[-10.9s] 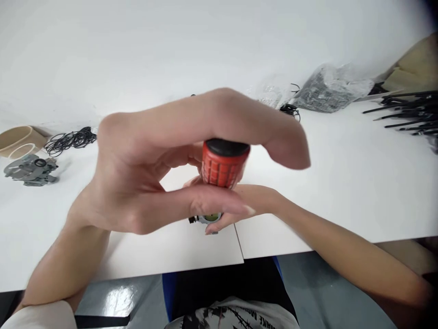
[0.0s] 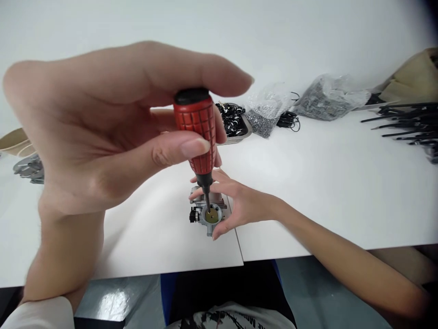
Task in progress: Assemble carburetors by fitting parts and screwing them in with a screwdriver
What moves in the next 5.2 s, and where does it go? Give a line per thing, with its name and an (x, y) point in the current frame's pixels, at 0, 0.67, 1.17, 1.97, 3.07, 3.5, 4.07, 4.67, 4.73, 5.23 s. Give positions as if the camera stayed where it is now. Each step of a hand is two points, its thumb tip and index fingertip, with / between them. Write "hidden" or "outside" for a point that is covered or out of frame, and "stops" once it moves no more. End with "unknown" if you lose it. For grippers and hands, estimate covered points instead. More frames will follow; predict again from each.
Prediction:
red-handled screwdriver: hidden (215, 149) (217, 150) (216, 151) (218, 149) (225, 159) hidden (219, 165) (221, 166) (206, 159)
right hand: (215, 243)/(191, 201) (207, 239)/(186, 212) (207, 240)/(186, 213) (207, 233)/(188, 214) (206, 233)/(187, 214) (206, 233)/(187, 213) (206, 234)/(188, 215) (206, 234)/(188, 214) (206, 234)/(188, 214) (209, 239)/(186, 210)

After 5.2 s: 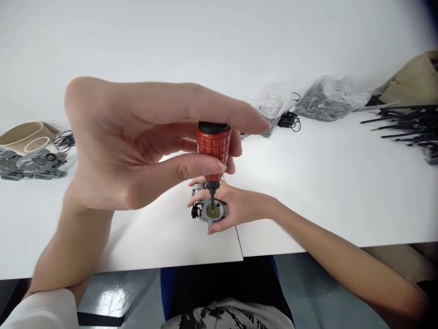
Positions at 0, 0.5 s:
right hand: (210, 235)/(188, 207) (220, 227)/(201, 198)

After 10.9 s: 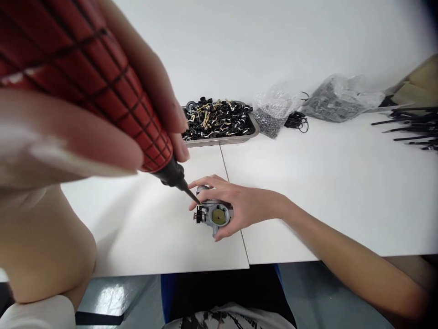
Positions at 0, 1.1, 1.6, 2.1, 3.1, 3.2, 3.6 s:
right hand: (218, 241)/(192, 214) (215, 235)/(196, 217) (215, 235)/(200, 221) (214, 236)/(195, 216) stops

